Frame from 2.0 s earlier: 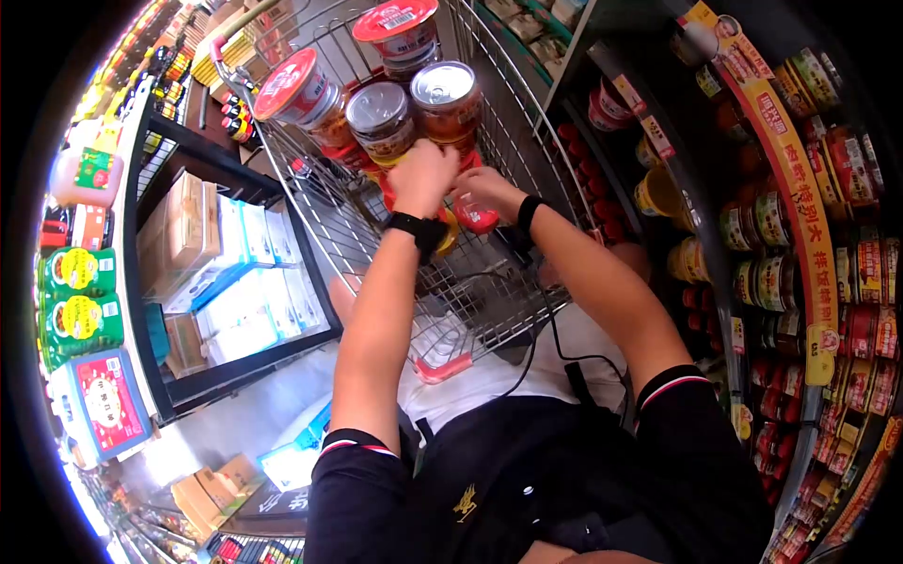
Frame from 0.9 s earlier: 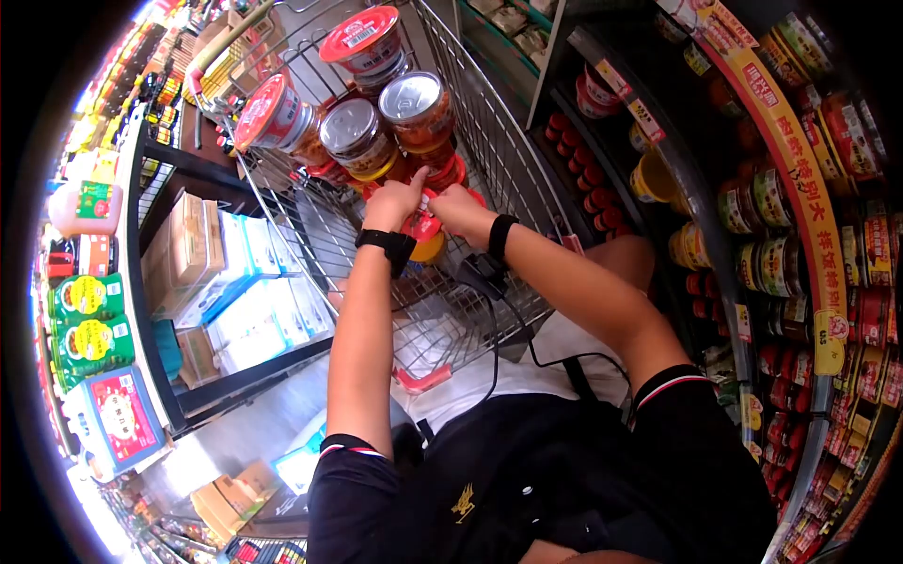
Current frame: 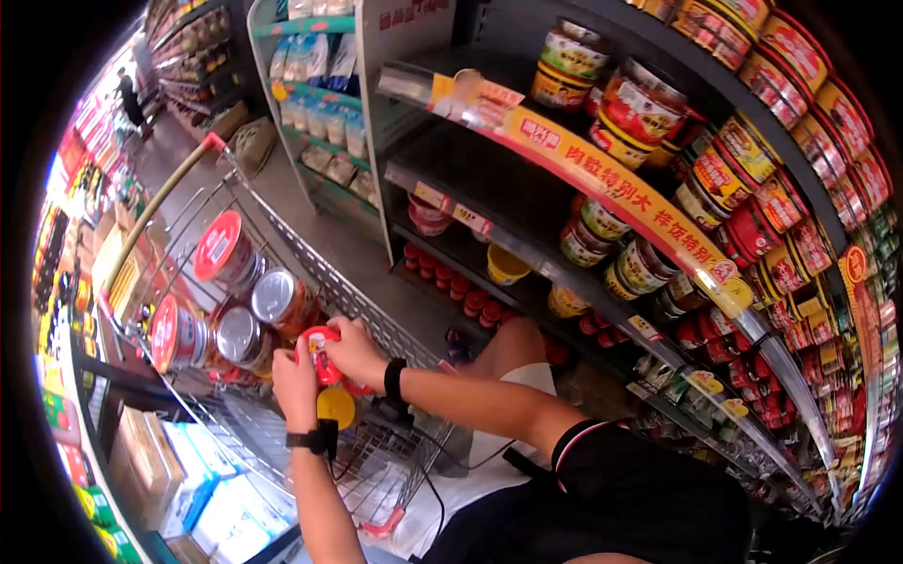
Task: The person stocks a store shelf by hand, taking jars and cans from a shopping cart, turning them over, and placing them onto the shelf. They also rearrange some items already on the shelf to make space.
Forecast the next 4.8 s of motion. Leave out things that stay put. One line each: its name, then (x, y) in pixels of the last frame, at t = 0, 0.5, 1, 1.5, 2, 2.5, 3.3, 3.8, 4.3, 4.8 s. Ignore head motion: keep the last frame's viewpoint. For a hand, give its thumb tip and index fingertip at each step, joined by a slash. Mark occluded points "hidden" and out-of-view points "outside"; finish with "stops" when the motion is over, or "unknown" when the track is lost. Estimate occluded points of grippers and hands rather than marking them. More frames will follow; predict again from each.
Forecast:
red-lidded sauce tub: (322, 354) (320, 348) (334, 272) (492, 80) (544, 81) (552, 102) stops
left hand: (301, 340)/(296, 362) (307, 343)/(299, 352) (326, 276)/(302, 259) (517, 60)/(499, 47) (566, 55)/(555, 49) (555, 112)/(561, 88) (317, 279)/(322, 272) (311, 351)/(317, 353) (356, 367)/(358, 372) (360, 372)/(369, 375)
right hand: (325, 343)/(332, 324) (329, 340)/(337, 317) (365, 296)/(381, 224) (564, 112)/(609, 65) (572, 99)/(603, 77) (562, 125)/(588, 99) (427, 162)/(431, 130) (327, 339)/(322, 340) (349, 374)/(352, 369) (352, 371)/(356, 368)

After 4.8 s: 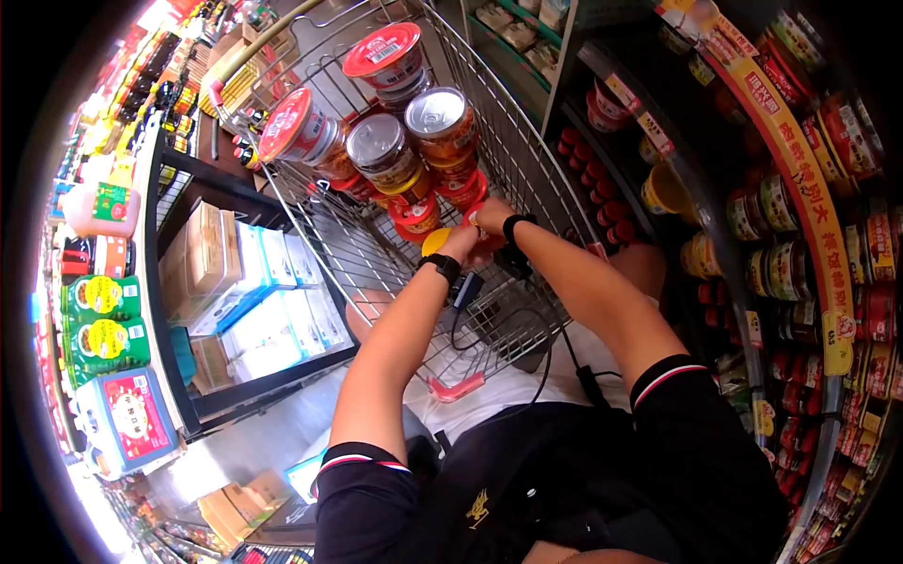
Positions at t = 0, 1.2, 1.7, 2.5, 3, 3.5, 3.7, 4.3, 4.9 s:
red-lidded sauce tub: (484, 228) (460, 178) (469, 153) (466, 140) (461, 142) (457, 144) (456, 142) (464, 128) (474, 116)
left hand: (484, 225)/(492, 232) (453, 180)/(440, 174) (492, 175)/(444, 152) (486, 167)/(434, 138) (475, 166)/(431, 145) (473, 167)/(430, 144) (478, 165)/(429, 141) (484, 147)/(436, 126) (495, 132)/(444, 114)
right hand: (476, 220)/(481, 220) (478, 150)/(484, 146) (503, 114)/(496, 110) (512, 119)/(503, 111) (486, 140)/(503, 109) (469, 153)/(504, 109) (467, 153)/(504, 108) (474, 135)/(508, 94) (493, 106)/(512, 85)

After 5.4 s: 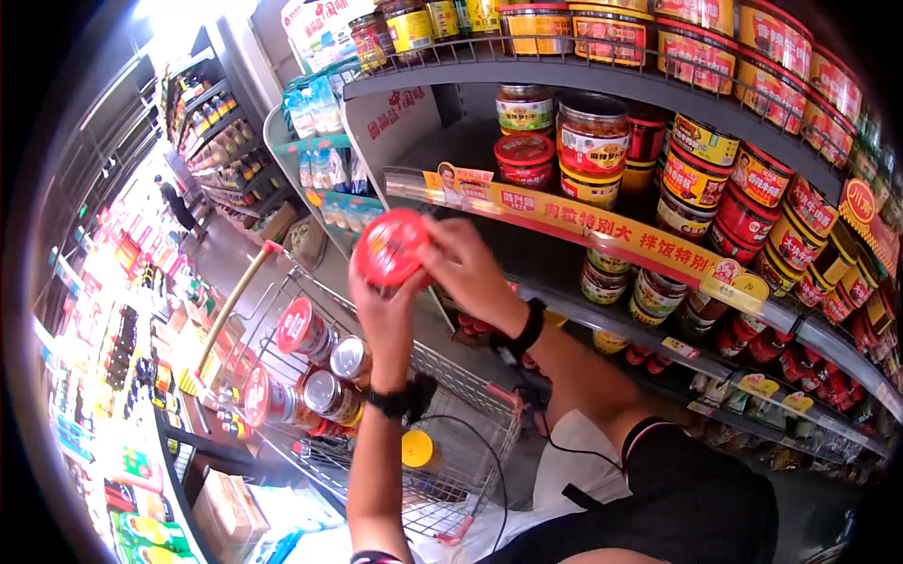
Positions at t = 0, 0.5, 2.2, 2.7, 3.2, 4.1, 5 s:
red-lidded sauce tub: (394, 250) (515, 132) (527, 127) stops
left hand: (419, 270)/(365, 244) (527, 141)/(485, 113) unknown
right hand: (425, 254)/(426, 224) (515, 159)/(543, 123) unknown

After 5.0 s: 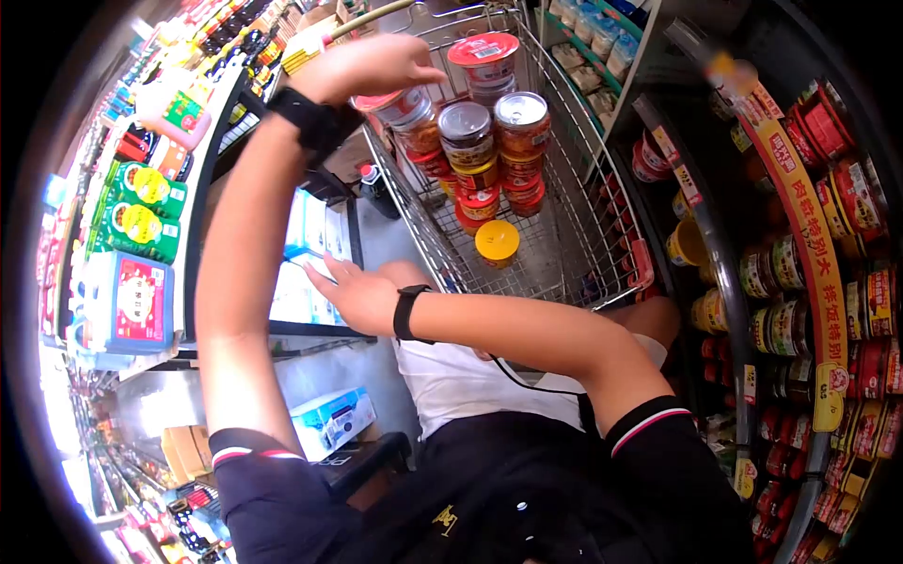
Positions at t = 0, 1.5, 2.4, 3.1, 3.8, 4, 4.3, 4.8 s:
yellow-lidded sauce tub: (497, 243) (508, 243) (717, 61) (780, 60) (758, 64) (758, 60) (752, 62) (763, 70)
left hand: (444, 73)/(418, 70) (513, 231)/(510, 242) (700, 52)/(695, 40) (780, 47)/(777, 48) (759, 57)/(757, 52) (761, 57)/(759, 53) (749, 59)/(741, 55) (765, 56)/(764, 54)
right hand: (346, 300)/(309, 259) (507, 235)/(516, 231) (734, 66)/(768, 61) (777, 59)/(814, 72) (764, 60)/(761, 57) (774, 59)/(768, 51) (781, 65)/(779, 57) (756, 77)/(762, 69)

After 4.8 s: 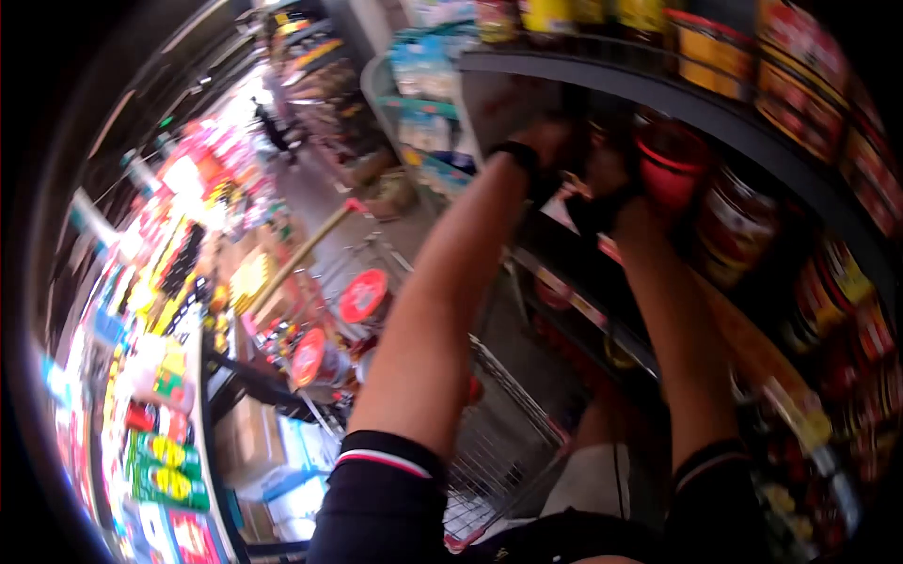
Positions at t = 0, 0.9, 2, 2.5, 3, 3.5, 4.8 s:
yellow-lidded sauce tub: (593, 143) (618, 137) stops
clear jar of orange pickles with silver lid: hidden (417, 349) (422, 340) (420, 322) (410, 282) stops
wire shopping cart: (416, 388) (416, 388) (416, 388) (416, 388) (406, 361) (400, 358) (413, 350)
left hand: (577, 143)/(577, 139) (408, 377)/(415, 375) (423, 381)/(409, 369) (429, 352)/(413, 343) outside outside (454, 548)/(453, 548)
right hand: (584, 172)/(586, 155) (426, 349)/(418, 334) (428, 346)/(434, 337) (415, 321)/(418, 324) (429, 458)/(430, 436) (441, 453)/(440, 444) (449, 442)/(452, 436)

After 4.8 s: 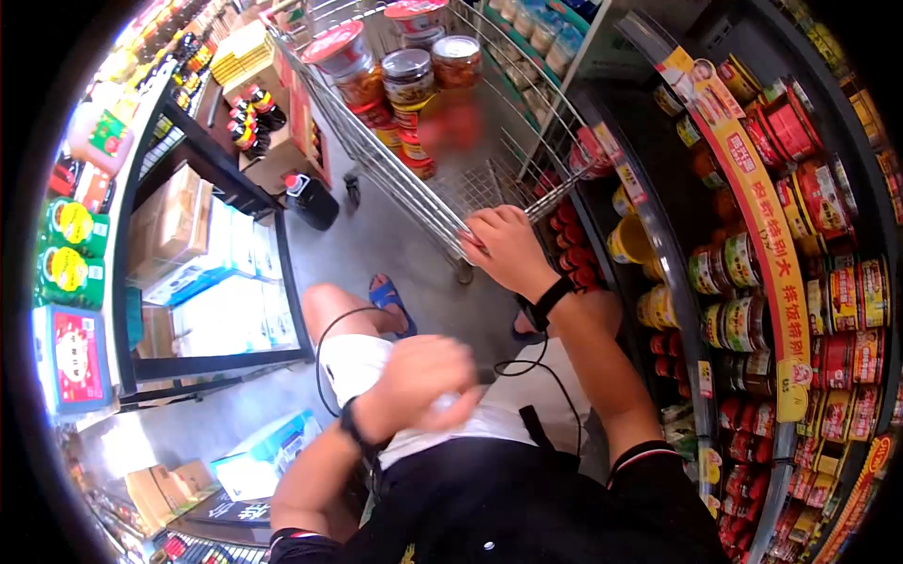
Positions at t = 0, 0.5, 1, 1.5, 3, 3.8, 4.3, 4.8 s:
clear jar of orange pickles with silver lid: (457, 62) (457, 62) (457, 62) (457, 62) (486, 60) (735, 29) (747, 53) (745, 18)
wire shopping cart: (440, 127) (437, 136) (436, 132) (447, 107) (457, 123) stops
left hand: (475, 390)/(463, 391) (480, 391)/(479, 386) (428, 278)/(425, 280) (414, 276)/(417, 273) (490, 70)/(475, 41) (732, 44)/(732, 16) (744, 63)/(748, 63) outside
right hand: (470, 237)/(475, 230) (472, 250)/(468, 208) (481, 204)/(501, 212) (479, 205)/(488, 234) (504, 63)/(517, 61) (736, 37)/(751, 41) (727, 61)/(738, 61) (696, 25)/(704, 17)

